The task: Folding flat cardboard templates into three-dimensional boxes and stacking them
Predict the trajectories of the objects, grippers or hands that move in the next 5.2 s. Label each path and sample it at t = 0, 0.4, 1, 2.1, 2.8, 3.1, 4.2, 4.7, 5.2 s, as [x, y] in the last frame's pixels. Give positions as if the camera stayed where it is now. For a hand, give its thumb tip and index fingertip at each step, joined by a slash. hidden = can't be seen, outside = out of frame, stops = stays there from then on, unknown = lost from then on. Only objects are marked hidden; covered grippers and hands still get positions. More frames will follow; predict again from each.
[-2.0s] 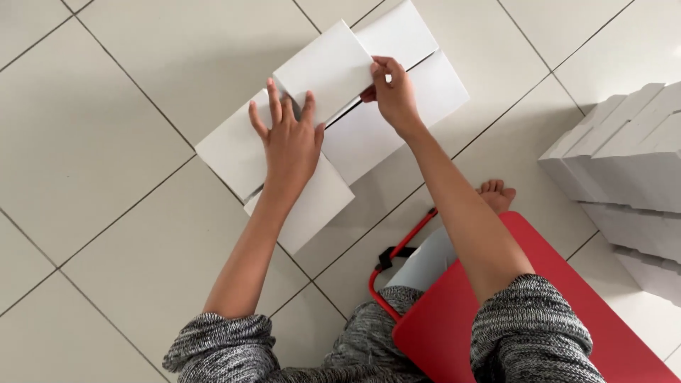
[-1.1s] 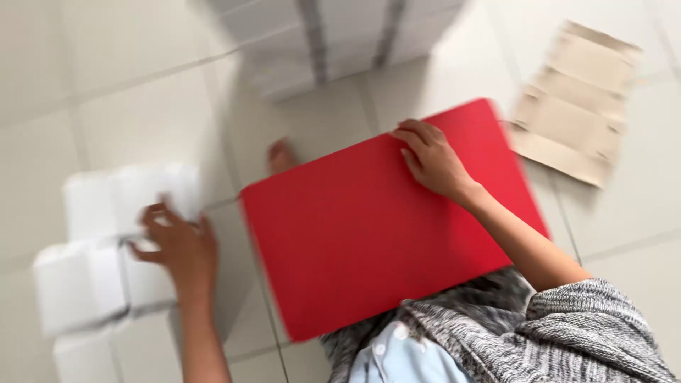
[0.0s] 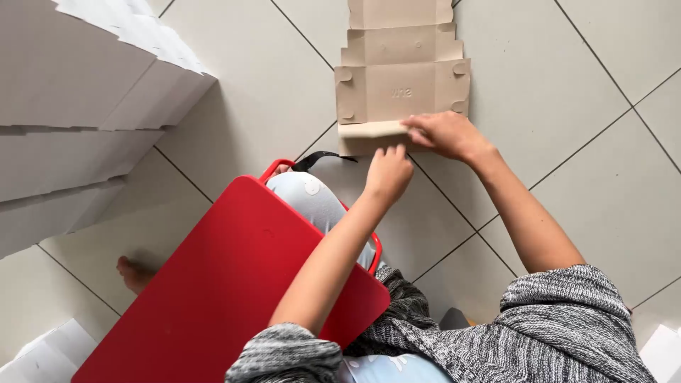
white and brown cardboard box template: [402, 70] [433, 28] [258, 186] [198, 274] [218, 303] [222, 293] [243, 272] [236, 297] outside
left hand: [397, 171]/[399, 168] [381, 179]/[397, 149] [259, 126]/[298, 116] [318, 306]/[280, 277] [265, 268]/[214, 268] [246, 252]/[204, 254] [262, 218]/[225, 206] [207, 238]/[204, 233] outside/[239, 321]
right hand: [414, 136]/[409, 124] [494, 50]/[484, 47] [398, 231]/[388, 234] [346, 267]/[309, 242] [299, 217]/[265, 198] [288, 209]/[258, 185] [261, 202]/[238, 184] [275, 191]/[255, 158] [261, 297]/[247, 315]

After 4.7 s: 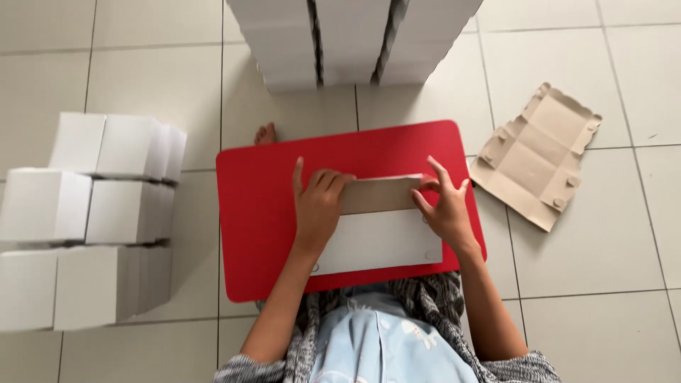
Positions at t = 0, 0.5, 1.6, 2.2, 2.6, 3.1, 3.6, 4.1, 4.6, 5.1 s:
white and brown cardboard box template: [378, 221] [363, 225] [315, 236] [316, 233] [323, 230] [310, 225] [338, 238] [360, 243] [364, 242] [343, 242]
left hand: [348, 183]/[352, 177] [374, 248]/[381, 233] [365, 260]/[365, 249] [365, 259]/[366, 246] [377, 269]/[371, 253] [356, 258]/[353, 246] [339, 306]/[335, 311] [268, 287]/[270, 235] [368, 283]/[365, 272] [370, 292]/[354, 273]
right hand: [410, 193]/[423, 164] [420, 227]/[425, 223] [374, 257]/[378, 257] [370, 260]/[375, 258] [370, 265]/[381, 264] [379, 266]/[377, 257] [419, 213]/[435, 168] [416, 244]/[416, 236] [383, 283]/[387, 278] [373, 281]/[373, 275]

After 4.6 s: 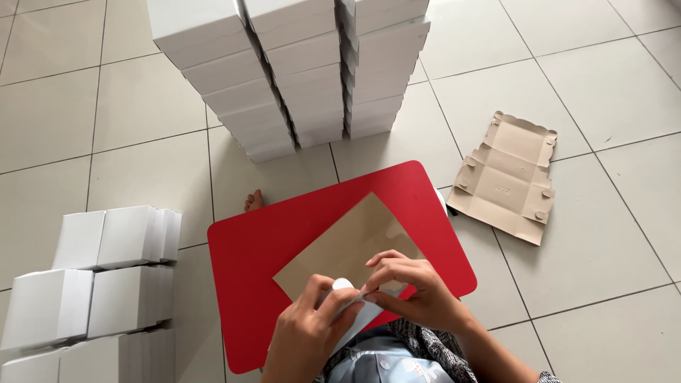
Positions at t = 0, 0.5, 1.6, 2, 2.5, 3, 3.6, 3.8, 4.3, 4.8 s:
white and brown cardboard box template: [346, 266] [328, 270] [330, 275] [327, 273] [333, 277] [338, 277] [314, 247] [316, 249] [314, 248] [305, 267]
left hand: [358, 305]/[352, 295] [364, 316]/[344, 298] [364, 312]/[354, 294] [372, 318]/[362, 308] [384, 324]/[369, 297] [371, 326]/[372, 344] [334, 322]/[326, 290] [351, 308]/[341, 280] [338, 288]/[347, 272] [336, 294]/[336, 267]
right hand: [368, 301]/[369, 295] [360, 301]/[358, 295] [361, 298]/[356, 291] [361, 301]/[369, 297] [369, 308]/[365, 295] [360, 330]/[357, 327] [412, 232]/[418, 217] [409, 237]/[418, 242] [403, 215]/[406, 229] [354, 294]/[357, 289]

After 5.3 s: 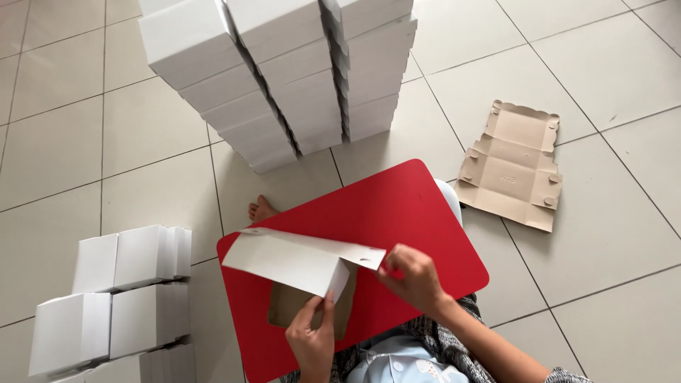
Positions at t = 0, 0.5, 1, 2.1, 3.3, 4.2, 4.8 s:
white and brown cardboard box template: [303, 277] [306, 273] [302, 277] [311, 281] [290, 284] [344, 266] [347, 266]
left hand: [333, 301]/[327, 299] [339, 296]/[332, 294] [344, 305]/[339, 296] [360, 308]/[354, 280] [341, 313]/[336, 300] [407, 333]/[388, 275] [359, 269]/[373, 267]
right hand: [376, 270]/[387, 270] [357, 296]/[361, 294] [353, 300]/[356, 296] [366, 280]/[372, 267] [351, 311]/[346, 305] [387, 280]/[369, 240] [377, 258]/[371, 239]

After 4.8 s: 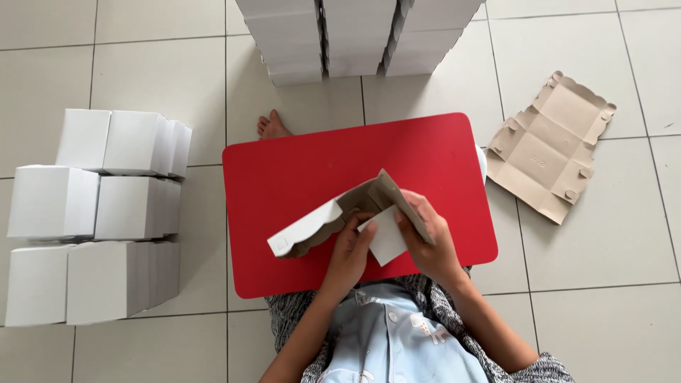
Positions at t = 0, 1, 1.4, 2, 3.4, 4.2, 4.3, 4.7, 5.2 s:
white and brown cardboard box template: [356, 216] [341, 231] [338, 233] [335, 239] [342, 241] [347, 234] [347, 237] [343, 232] [339, 229]
left hand: [368, 222]/[380, 223] [343, 230]/[339, 226] [345, 240]/[343, 236] [347, 246]/[354, 246] [353, 245]/[363, 252] [358, 248]/[362, 235] [358, 242]/[362, 238] [355, 245]/[363, 231] [373, 253]/[385, 248]
right hand: [394, 214]/[390, 193] [370, 253]/[359, 209] [350, 239]/[360, 215] [352, 231]/[359, 233] [355, 232]/[358, 230] [360, 226]/[365, 219] [359, 230]/[364, 227] [361, 235]/[353, 217] [355, 233]/[358, 218]

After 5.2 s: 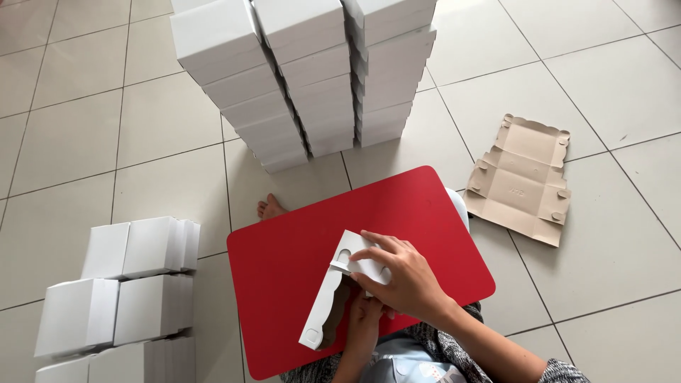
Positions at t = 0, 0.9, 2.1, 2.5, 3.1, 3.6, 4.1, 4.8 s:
white and brown cardboard box template: [343, 277] [335, 280] [328, 271] [326, 270] [327, 270] [324, 276] stops
left hand: [382, 297]/[393, 291] [359, 286]/[368, 280] [364, 294]/[360, 286] [359, 293]/[360, 287] [358, 292]/[359, 291] [356, 293]/[356, 284] [356, 295]/[355, 287] [351, 293]/[345, 283]
right hand: [354, 278]/[355, 263] [368, 289]/[380, 291] [357, 282]/[366, 291] [357, 282]/[366, 292] [357, 285]/[367, 295] [356, 289]/[364, 298] stops

